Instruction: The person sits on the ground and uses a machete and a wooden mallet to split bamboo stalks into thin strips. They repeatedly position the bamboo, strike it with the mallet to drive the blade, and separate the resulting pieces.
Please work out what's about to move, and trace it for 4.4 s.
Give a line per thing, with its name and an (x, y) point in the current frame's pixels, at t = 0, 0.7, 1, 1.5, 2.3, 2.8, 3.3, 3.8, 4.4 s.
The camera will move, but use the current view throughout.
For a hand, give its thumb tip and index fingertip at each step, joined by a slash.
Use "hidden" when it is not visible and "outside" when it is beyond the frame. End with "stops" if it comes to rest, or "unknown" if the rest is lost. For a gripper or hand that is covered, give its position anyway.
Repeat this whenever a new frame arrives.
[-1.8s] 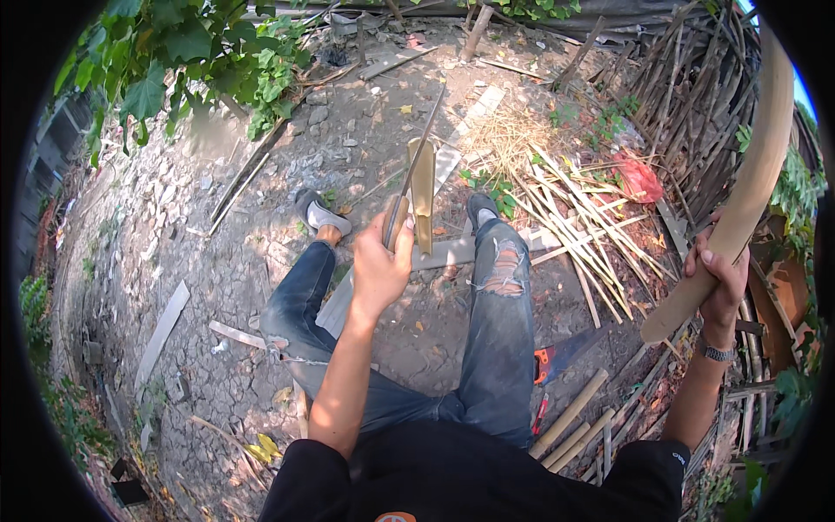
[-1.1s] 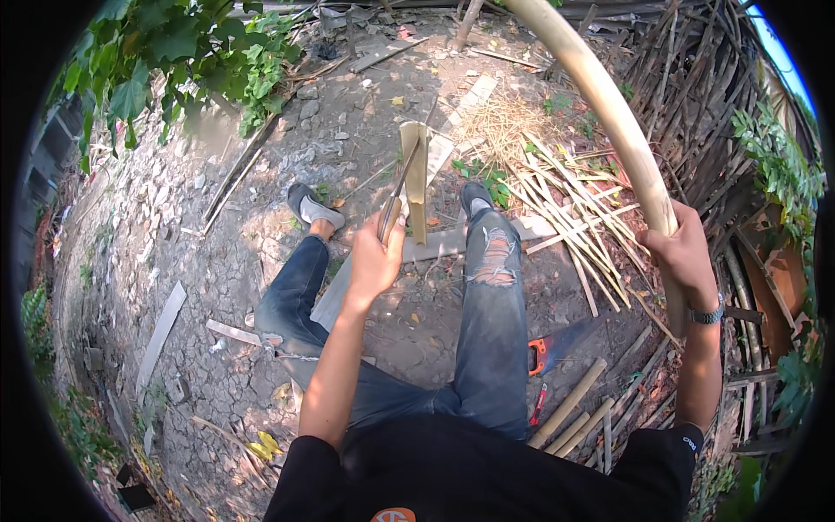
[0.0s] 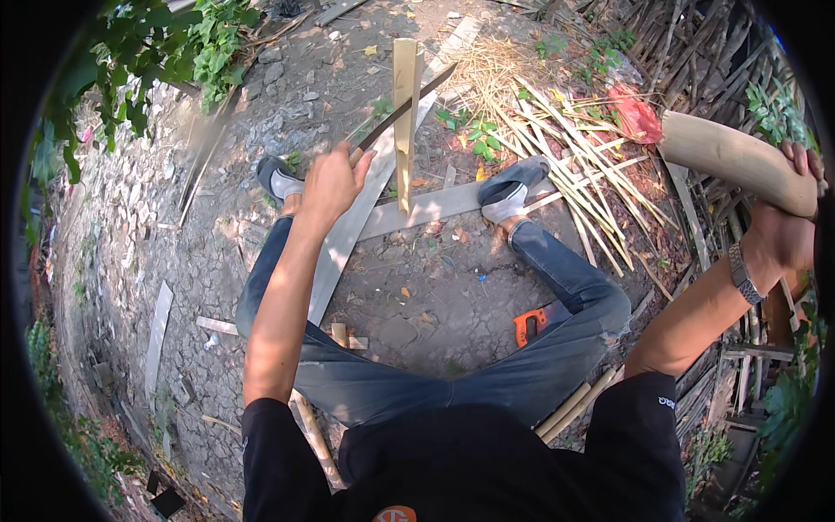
machete: (395, 115) (403, 131) (407, 140) (388, 131) (388, 145) (396, 154) (379, 160) (382, 161) (368, 212)
thick bamboo pole mallet: (744, 159) (783, 135) (512, 205) (684, 193) (694, 150) (515, 181) (459, 212) (555, 113) (510, 196)
split bamboo slat: (404, 124) (404, 124) (416, 121) (398, 114) (395, 114) (420, 107) (386, 102) (379, 102) (329, 133)
left hand: (372, 152)/(349, 156) (378, 160)/(354, 162) (384, 164)/(360, 164) (371, 154)/(347, 160) (372, 176)/(354, 181) (389, 176)/(372, 180) (371, 174)/(355, 182) (371, 187)/(356, 193) (364, 231)/(348, 238)

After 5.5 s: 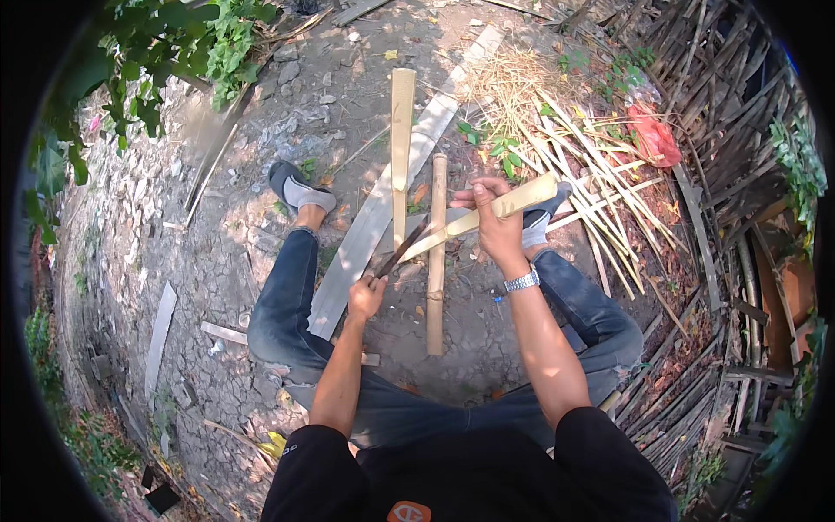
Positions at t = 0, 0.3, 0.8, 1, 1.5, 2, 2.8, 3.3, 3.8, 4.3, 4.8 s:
machete: (402, 249) (399, 247) (390, 271) (383, 273) (382, 267) (390, 243) (418, 228) (397, 206) (446, 180) (515, 173) (505, 177)
split bamboo slat: (480, 215) (487, 250) (510, 272) (510, 275) (505, 284) (566, 285) (613, 279) (562, 206) (549, 210) (534, 193) (547, 206)
left hand: (386, 276)/(376, 284) (389, 276)/(376, 283) (382, 282)/(369, 283) (373, 289)/(359, 290) (383, 284)/(369, 282) (380, 271)/(367, 271) (405, 278)/(392, 276) (381, 280)/(381, 282) (409, 282)/(394, 259) (471, 260)/(460, 224) (475, 254)/(465, 217)
right hand: (482, 186)/(472, 185) (509, 223)/(495, 222) (500, 240)/(484, 238) (497, 245)/(483, 242) (498, 251)/(481, 247) (559, 243)/(540, 225) (589, 216)/(571, 198) (497, 166)/(491, 164) (469, 169)/(468, 169) stops

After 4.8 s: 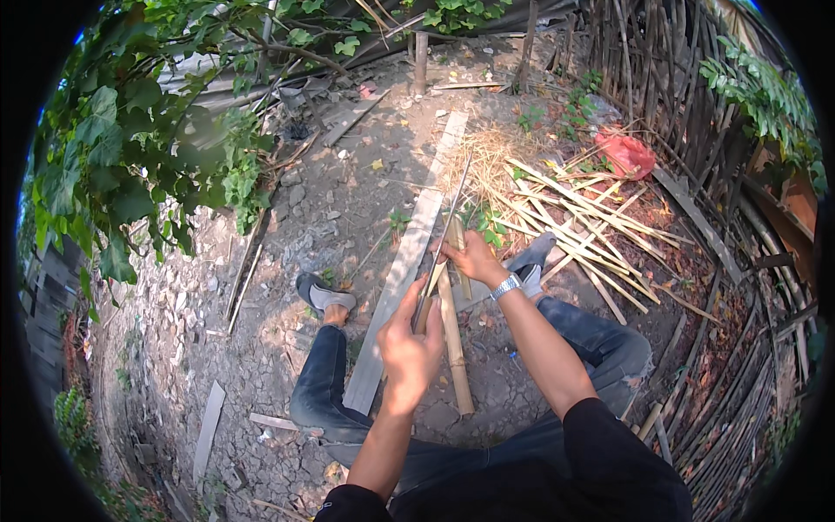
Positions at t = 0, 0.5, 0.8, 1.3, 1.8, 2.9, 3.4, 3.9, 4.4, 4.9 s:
machete: (441, 245) (420, 216) (420, 226) (459, 218) (400, 205) (420, 200) (420, 204) (435, 201) stops
thick bamboo pole mallet: (453, 337) (453, 337) (454, 331) (464, 338) (584, 328) (575, 293) (762, 393) (667, 440) (656, 416) (763, 399)
left hand: (435, 305)/(420, 280) (412, 279)/(395, 263) (417, 285)/(399, 271) (453, 279)/(433, 263) (398, 256)/(382, 242) (402, 264)/(389, 250) (404, 261)/(391, 248) (412, 260)/(398, 244) (422, 264)/(407, 249) (412, 262)/(401, 250)
right hand: (436, 248)/(438, 246) (467, 347)/(478, 314) (450, 387)/(464, 365) (468, 373)/(486, 350) (670, 406)/(672, 371) (571, 395)/(585, 381) (678, 425)/(697, 427) (631, 462)/(639, 462) (629, 436)/(630, 434) (689, 460)/(698, 467)

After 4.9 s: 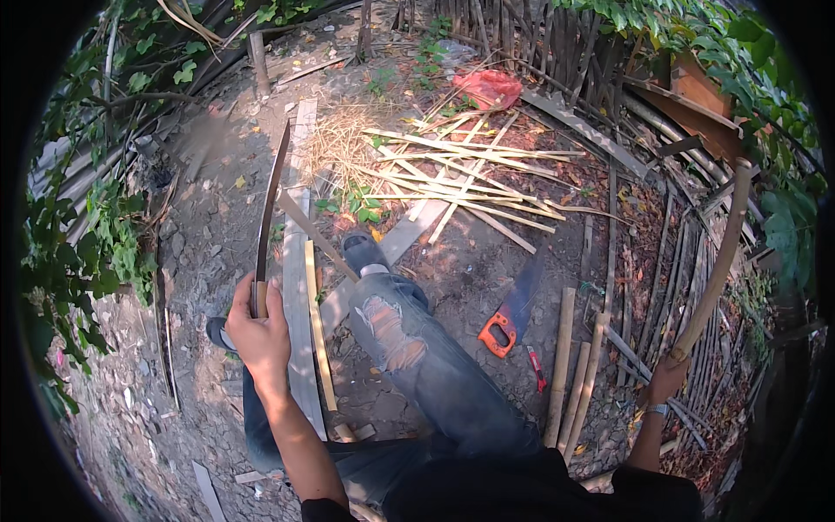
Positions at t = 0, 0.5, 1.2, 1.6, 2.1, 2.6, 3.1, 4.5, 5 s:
machete: (269, 215) (275, 215) (284, 215) (265, 227) (256, 229) (263, 240) (261, 235) (268, 265) (274, 259)
thick bamboo pole mallet: (715, 281) (729, 395) (466, 241) (439, 271) (478, 217) (468, 215) (451, 288) (312, 145) (318, 128)
split bamboo slat: (317, 236) (317, 236) (317, 236) (317, 236) (317, 236) (317, 236) (317, 236) (313, 252) (317, 258)
left hand: (267, 285)/(255, 276) (274, 287)/(262, 278) (285, 289)/(270, 278) (271, 298)/(260, 289) (264, 299)/(251, 295) (272, 307)/(258, 302) (269, 300)/(255, 292) (275, 318)/(259, 305) (283, 322)/(267, 308)
right hand: (658, 358)/(672, 361) (680, 390)/(678, 397) (498, 318)/(508, 303) (474, 328)/(483, 313) (482, 295)/(491, 283) (466, 298)/(477, 284) (487, 332)/(492, 328) (309, 238)/(320, 212) (311, 243)/(326, 215)

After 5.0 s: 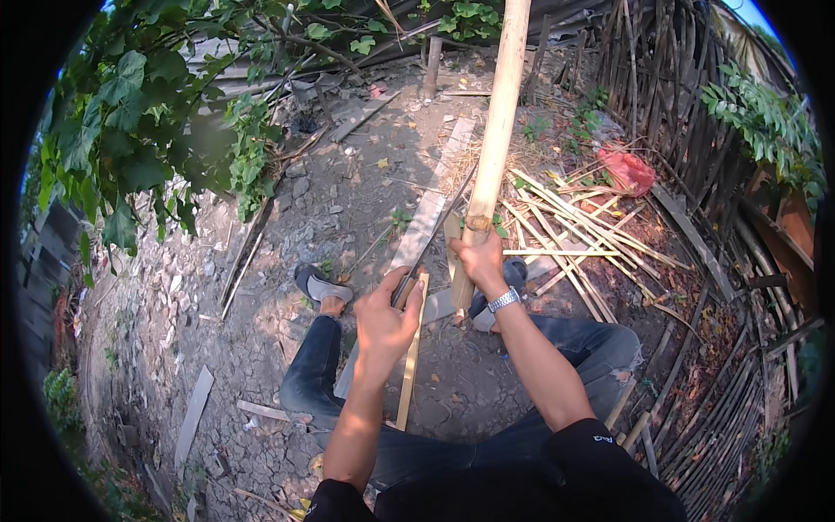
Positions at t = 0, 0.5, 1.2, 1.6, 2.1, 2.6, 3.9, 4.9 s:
machete: (434, 235) (435, 234) (434, 238) (409, 233) (420, 232) (428, 250) (448, 239) (429, 236)
thick bamboo pole mallet: (493, 150) (504, 169) (503, 174) (646, 155) (640, 177) (545, 303) (702, 204) (759, 222)
split bamboo slat: (454, 254) (450, 242) (451, 245) (434, 260) (434, 260) (434, 260) (454, 225) (438, 222)
left hand: (417, 288)/(405, 272) (419, 289)/(406, 272) (421, 291)/(408, 272) (407, 271)/(394, 255) (415, 268)/(407, 257) (418, 268)/(410, 254) (434, 273)/(421, 281) (415, 266)/(400, 277)
right hand: (451, 241)/(470, 224) (449, 242)/(461, 234) (452, 240)/(460, 237) (588, 218)/(601, 218) (656, 302)/(664, 275) (575, 369)/(579, 357) (658, 270)/(667, 249) (786, 218)/(782, 212)

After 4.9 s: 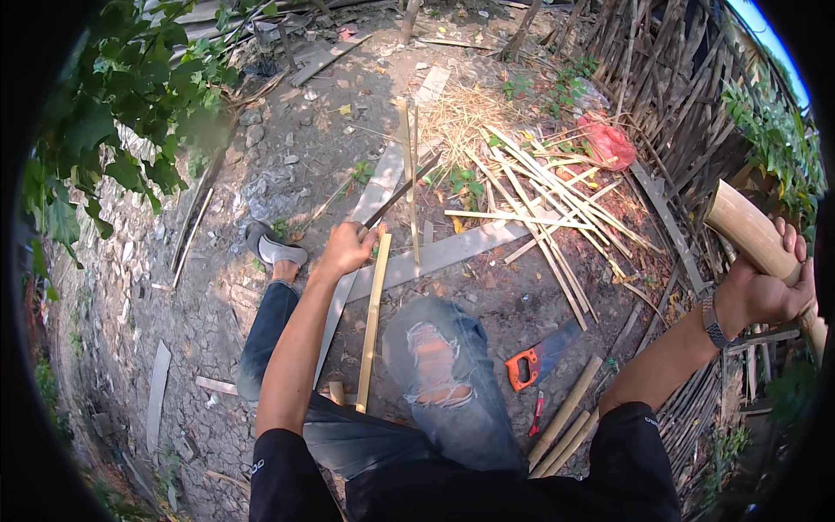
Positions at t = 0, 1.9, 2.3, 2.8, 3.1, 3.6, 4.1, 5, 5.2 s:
machete: (397, 196) (418, 231) (416, 223) (411, 240) (412, 248) (406, 251) (417, 265) (416, 274) (359, 298)
thick bamboo pole mallet: (770, 254) (515, 288) (712, 264) (574, 215) (661, 262) (620, 188) (488, 305) (577, 330) (624, 294)
split bamboo slat: (411, 183) (445, 183) (445, 176) (427, 171) (435, 177) (372, 181) (460, 229) stops
thin bamboo strip: hidden hidden hidden hidden hidden (392, 158) (472, 234) stops
left hand: (379, 230)/(362, 241) (404, 257)/(390, 257) (403, 248)/(390, 250) (405, 263)/(394, 270) (407, 270)/(394, 276) (395, 279)/(386, 287) (407, 289)/(398, 294) (411, 307)/(404, 315) (368, 329)/(364, 339)
right hand: (797, 262)/(793, 254) (519, 374)/(522, 367) (714, 247)/(722, 238) (557, 308)/(560, 304) (570, 282)/(582, 270) (560, 262)/(564, 255) (496, 355)/(498, 353) (572, 345)/(569, 346) (608, 304)/(607, 306)

